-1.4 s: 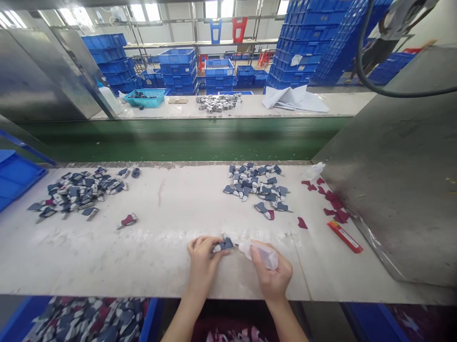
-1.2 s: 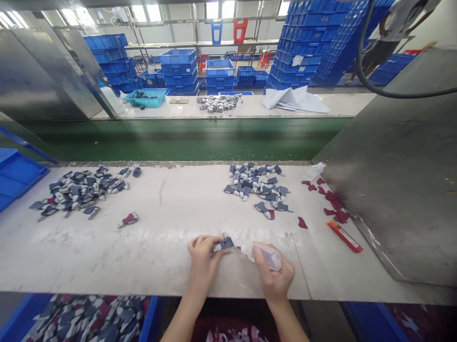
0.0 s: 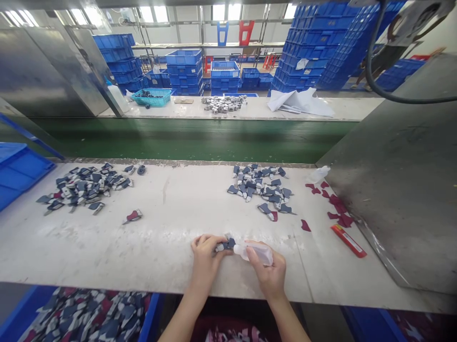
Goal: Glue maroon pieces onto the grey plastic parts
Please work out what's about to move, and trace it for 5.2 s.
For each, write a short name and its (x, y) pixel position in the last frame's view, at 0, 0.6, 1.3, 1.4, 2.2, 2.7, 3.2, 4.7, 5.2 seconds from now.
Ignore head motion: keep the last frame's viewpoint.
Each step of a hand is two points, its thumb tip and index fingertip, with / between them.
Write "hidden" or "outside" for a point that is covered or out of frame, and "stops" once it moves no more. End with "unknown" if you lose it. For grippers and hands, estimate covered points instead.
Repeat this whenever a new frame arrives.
clear plastic glue bottle: (257, 253) (312, 243) (338, 243) (334, 239) stops
grey and white plastic part: (226, 244) (227, 242) (225, 242) (225, 241) (228, 240) (231, 244) (234, 249) (245, 262) (243, 256)
maroon piece: (306, 225) (306, 225) (306, 225) (300, 227) (249, 239) (233, 249) hidden (244, 270) (242, 259)
left hand: (227, 248)/(228, 244) (226, 246)/(227, 242) (227, 247)/(225, 241) (227, 247)/(225, 241) (227, 246)/(227, 236) (231, 252)/(228, 239) (240, 258)/(234, 244) (247, 273)/(242, 260) (235, 265)/(242, 253)
right hand: (248, 247)/(245, 247) (304, 237)/(307, 239) (324, 236)/(349, 239) (304, 231)/(306, 221) (257, 236)/(249, 232) (240, 245)/(235, 243) (243, 254)/(237, 248) (252, 261)/(241, 258) (243, 258)/(237, 250)

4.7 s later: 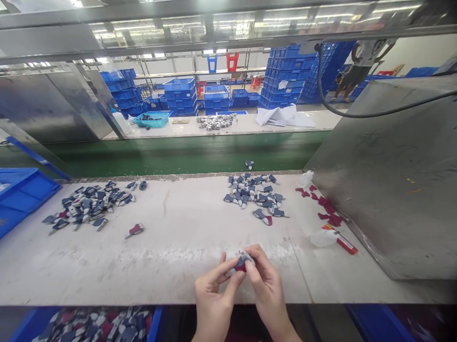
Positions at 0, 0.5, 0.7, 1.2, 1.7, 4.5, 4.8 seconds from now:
clear plastic glue bottle: (324, 238) (324, 238) (324, 238) (324, 238) (324, 238) hidden (340, 271)
grey and white plastic part: (241, 261) (239, 257) (237, 253) (235, 268) (229, 265) hidden (135, 244)
maroon piece: (241, 268) (239, 259) (238, 256) (233, 264) (226, 262) hidden (134, 243)
grey and white plastic part: (249, 164) (249, 164) (249, 164) (249, 164) (249, 164) (207, 188) (227, 231)
left hand: (243, 271)/(239, 261) (233, 266)/(238, 254) (229, 263)/(236, 247) (233, 268)/(239, 258) (231, 266)/(234, 259) (205, 184)/(208, 192) (230, 239)/(231, 231)
right hand: (247, 258)/(238, 258) (239, 258)/(234, 252) (236, 259)/(233, 246) (235, 271)/(233, 264) (229, 266)/(232, 262) unknown

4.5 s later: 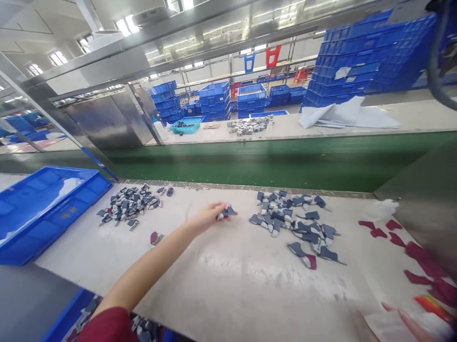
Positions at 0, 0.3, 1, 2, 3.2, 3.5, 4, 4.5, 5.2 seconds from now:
clear plastic glue bottle: hidden outside (292, 322) (295, 323) (283, 313) (281, 314) (317, 329) (440, 335) (421, 329)
grey and white plastic part: (226, 213) (247, 271) (247, 288) (246, 286) (245, 285) (246, 285) (248, 285) (252, 287) hidden
grey and white plastic part: hidden hidden hidden hidden (343, 190) (343, 190) (343, 190) (343, 190) (314, 176)
left hand: (228, 199)/(231, 207) (253, 275)/(254, 262) (247, 292)/(251, 284) (247, 290)/(251, 284) (249, 289)/(251, 284) (249, 288)/(251, 284) (248, 291)/(250, 284) (257, 240)/(256, 232) (311, 181)/(308, 175)

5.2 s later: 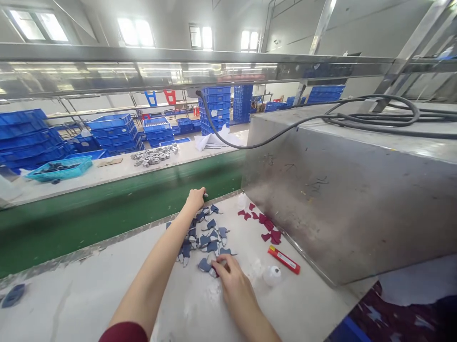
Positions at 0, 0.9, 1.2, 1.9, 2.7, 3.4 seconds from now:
maroon piece: hidden (190, 334) outside outside hidden hidden
left hand: (208, 198)/(206, 193) outside outside outside outside outside
right hand: (231, 278)/(210, 264) (188, 335)/(196, 326) outside outside outside outside

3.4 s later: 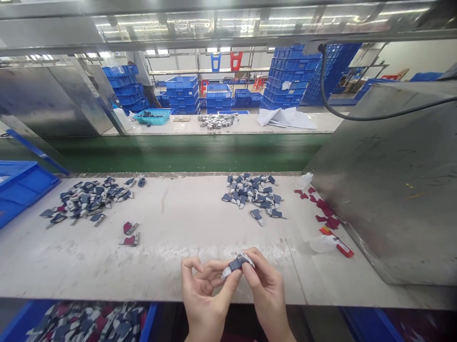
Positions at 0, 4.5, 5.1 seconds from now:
grey and white plastic part: (238, 264) (121, 243) (121, 243)
left hand: (239, 265)/(201, 272) (251, 207)/(254, 195) (232, 201)/(231, 196)

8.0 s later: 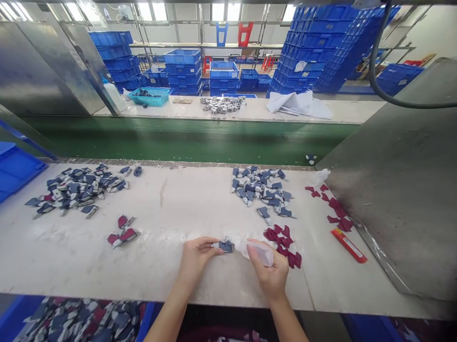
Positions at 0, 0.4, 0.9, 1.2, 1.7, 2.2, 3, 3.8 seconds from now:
clear plastic glue bottle: (259, 252) (262, 255) (265, 258) (255, 255) (251, 254) (259, 255) (326, 247) (308, 232)
grey and white plastic part: (311, 160) (311, 160) (311, 160) (311, 160) (311, 160) (311, 160) (311, 160) (286, 164)
left hand: (222, 250)/(221, 244) (223, 250)/(220, 243) (223, 251)/(220, 244) (223, 251)/(220, 244) (223, 251)/(220, 244) (223, 251)/(220, 244) (234, 168)/(232, 167) (255, 172)/(259, 160)
right hand: (250, 246)/(247, 244) (254, 247)/(251, 246) (256, 251)/(253, 250) (245, 249)/(244, 246) (243, 249)/(241, 245) (251, 248)/(247, 249) (320, 245)/(336, 238) (291, 260)/(289, 250)

